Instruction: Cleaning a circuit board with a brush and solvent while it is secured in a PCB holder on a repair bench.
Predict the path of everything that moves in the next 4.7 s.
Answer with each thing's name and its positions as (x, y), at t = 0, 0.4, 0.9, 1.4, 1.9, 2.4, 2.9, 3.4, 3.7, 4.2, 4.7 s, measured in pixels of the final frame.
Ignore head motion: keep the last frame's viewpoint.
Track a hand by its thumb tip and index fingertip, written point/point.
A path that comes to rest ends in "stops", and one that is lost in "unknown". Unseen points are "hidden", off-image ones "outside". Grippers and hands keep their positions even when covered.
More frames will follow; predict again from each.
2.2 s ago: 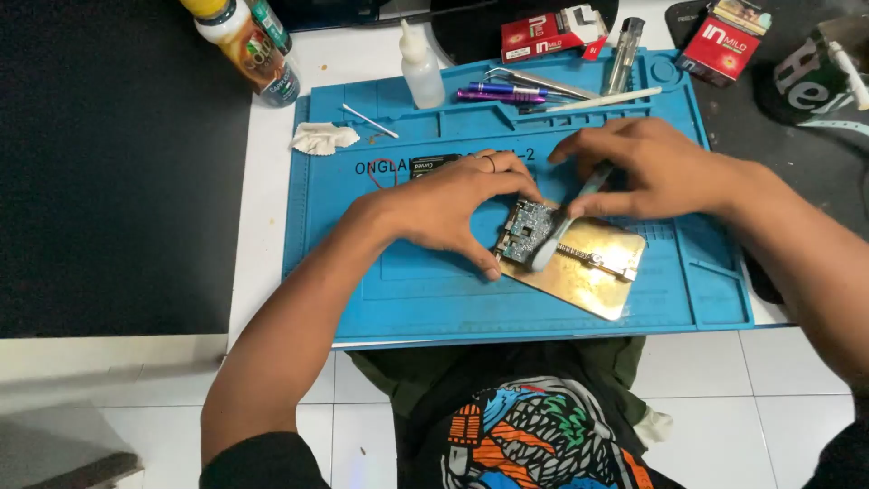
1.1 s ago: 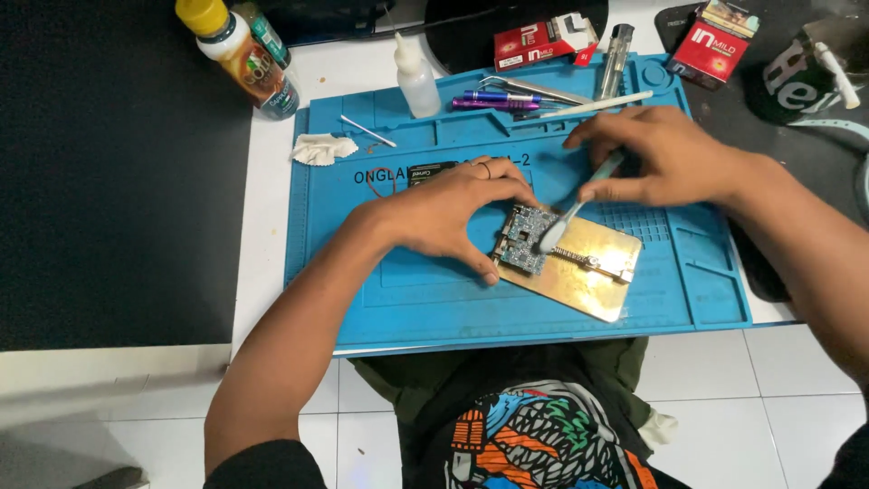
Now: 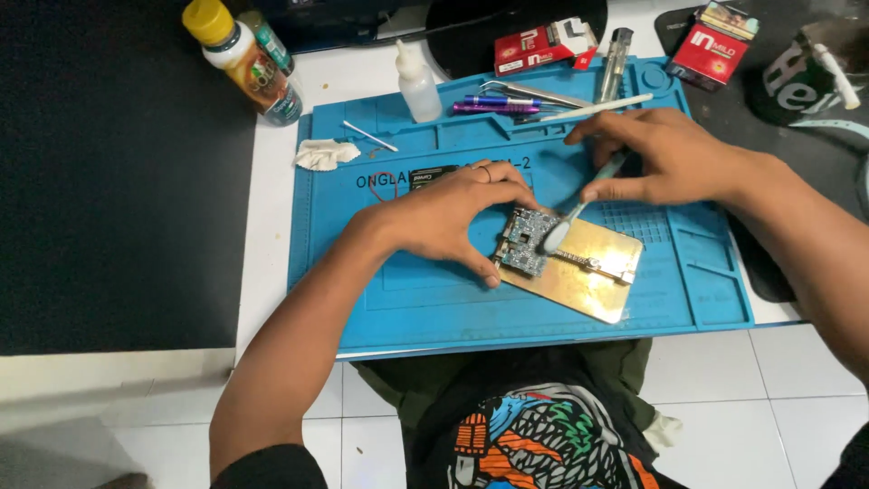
pale green toothbrush: (585, 201) (582, 191) (590, 189) (565, 226) (564, 224) (585, 194) (597, 180) (584, 200) (594, 182) (598, 182) (590, 197)
right hand: (592, 203)/(573, 144) (579, 188)/(578, 135) (595, 191)/(579, 130) (566, 230)/(544, 170) (569, 228)/(540, 170) (590, 198)/(569, 135) (605, 183)/(589, 123) (593, 204)/(572, 145) (601, 186)/(582, 125) (606, 184)/(588, 125) (597, 203)/(576, 148)

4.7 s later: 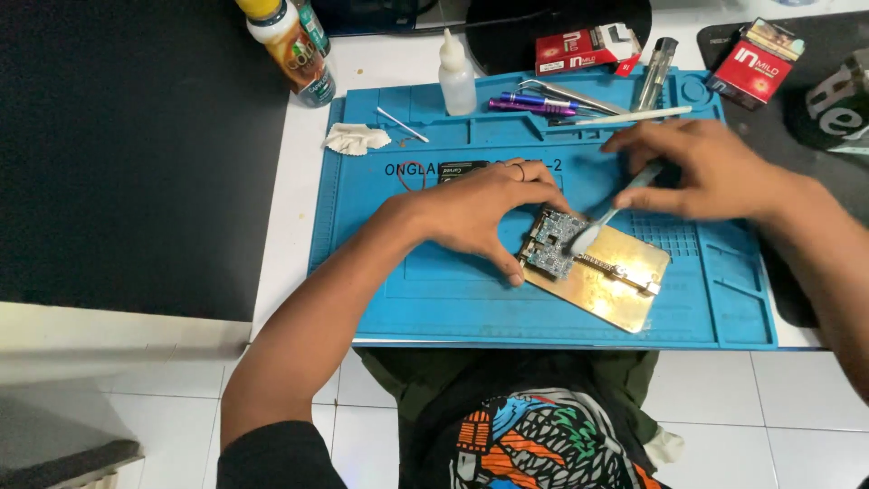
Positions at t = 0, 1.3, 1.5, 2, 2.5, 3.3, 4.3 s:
pale green toothbrush: (618, 205) (588, 226) (605, 193) (614, 182) (589, 211) (587, 204) (586, 198)
left hand: (520, 286)/(571, 215) (519, 285)/(569, 216) (519, 287)/(566, 216) (519, 285)/(564, 213) (520, 289)/(567, 200) (521, 288)/(567, 201) (519, 290)/(567, 186)
right hand: (626, 211)/(608, 154) (593, 232)/(576, 166) (612, 199)/(599, 134) (621, 187)/(619, 125) (594, 220)/(585, 152) (593, 210)/(589, 143) (594, 205)/(589, 139)

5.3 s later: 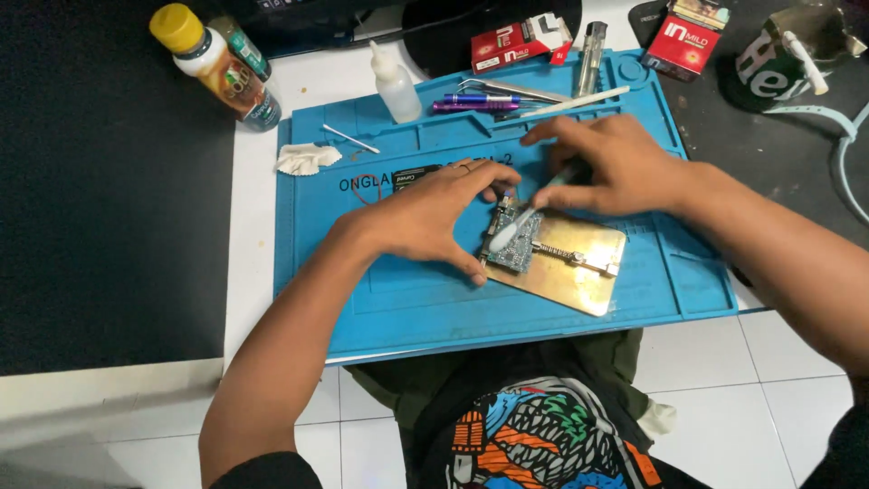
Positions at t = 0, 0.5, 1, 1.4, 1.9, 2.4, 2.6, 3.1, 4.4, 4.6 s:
pale green toothbrush: (535, 205) (531, 193) (563, 169) (564, 167) (547, 199) (533, 228) (571, 173) (549, 205) (558, 191) (544, 215)
left hand: (485, 290)/(519, 186) (485, 289)/(516, 192) (485, 287)/(518, 199) (486, 288)/(516, 203) (486, 284)/(517, 204) (485, 286)/(516, 211) (485, 286)/(516, 208) (484, 286)/(514, 207) (486, 284)/(518, 205) (485, 284)/(518, 201)
right hand: (541, 211)/(526, 147) (539, 197)/(524, 135) (568, 171)/(558, 106) (572, 170)/(562, 105) (546, 198)/(537, 135) (539, 232)/(513, 172) (580, 175)/(564, 107) (557, 211)/(535, 145) (561, 193)/(548, 129) (539, 214)/(523, 153)

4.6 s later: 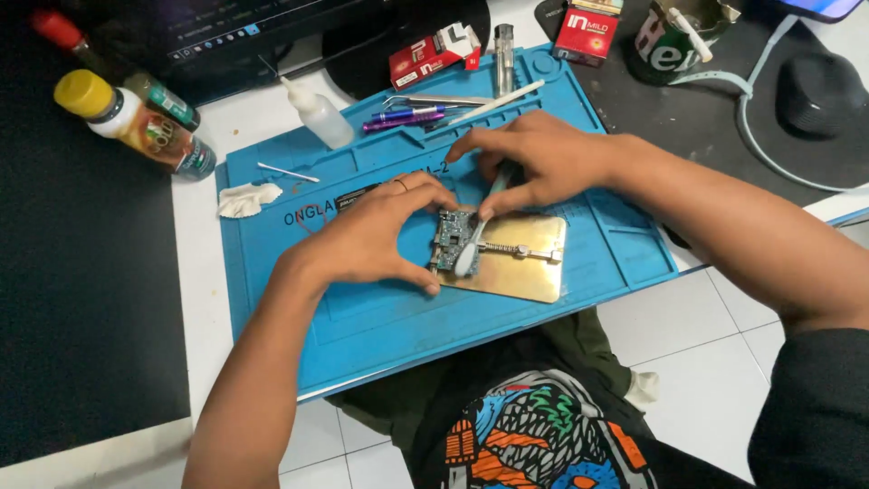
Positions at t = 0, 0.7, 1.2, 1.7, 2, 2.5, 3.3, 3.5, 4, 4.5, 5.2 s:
pale green toothbrush: (485, 219) (494, 220) (494, 231) (498, 208) (493, 232) (497, 216) (494, 231) (511, 178) (513, 172) (503, 184) (499, 194)
right hand: (479, 219)/(454, 163) (502, 225)/(465, 165) (502, 236)/(459, 177) (508, 213)/(470, 151) (501, 237)/(459, 178) (507, 217)/(466, 158) (502, 236)/(460, 177) (519, 179)/(486, 118) (522, 171)/(490, 111) (511, 183)/(482, 128) (508, 196)/(472, 135)

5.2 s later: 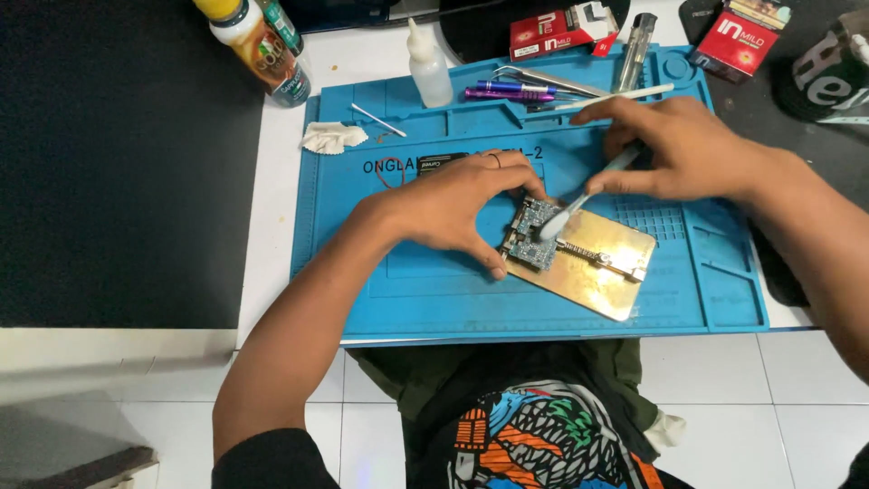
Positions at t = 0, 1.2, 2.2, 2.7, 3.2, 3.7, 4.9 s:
pale green toothbrush: (589, 192) (561, 232) (588, 188) (602, 173) (602, 171) (605, 168) (579, 208)
right hand: (599, 197)/(578, 124) (571, 236)/(542, 167) (598, 193)/(575, 121) (609, 176)/(593, 102) (614, 176)/(597, 101) (615, 170)/(602, 97) (590, 213)/(564, 141)

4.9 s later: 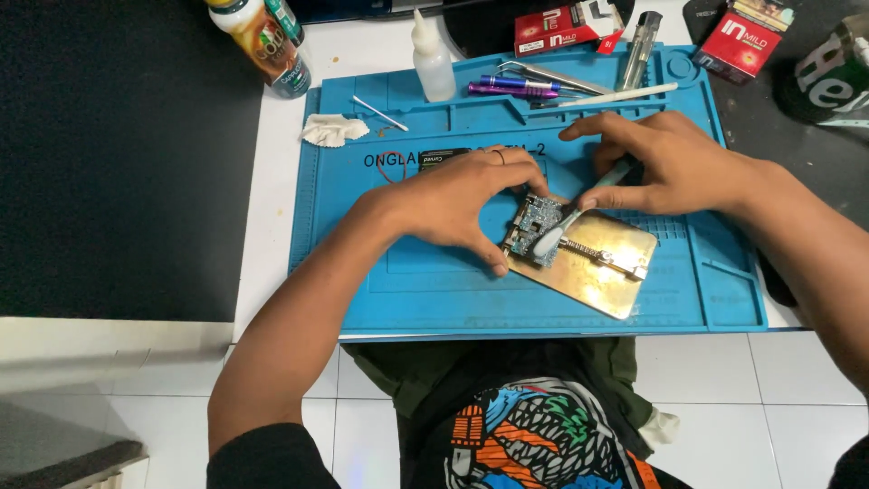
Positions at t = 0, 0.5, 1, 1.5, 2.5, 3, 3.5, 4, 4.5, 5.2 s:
pale green toothbrush: (581, 206) (589, 196) (567, 231) (571, 219) (600, 176) (604, 169) (595, 171) (584, 176) (558, 198) (595, 162)
left hand: (505, 278)/(543, 200) (505, 278)/(544, 202) (506, 280)/(545, 202) (506, 277)/(543, 201) (505, 278)/(543, 205) (504, 278)/(542, 202) (504, 278)/(541, 203) (505, 281)/(541, 196) (507, 281)/(550, 178) (505, 277)/(552, 178)
right hand: (592, 211)/(567, 139) (600, 198)/(578, 129) (575, 235)/(546, 164) (577, 224)/(548, 155) (609, 178)/(592, 109) (614, 173)/(600, 100) (604, 174)/(593, 102) (585, 173)/(583, 105) (557, 199)/(553, 128) (604, 164)/(596, 91)

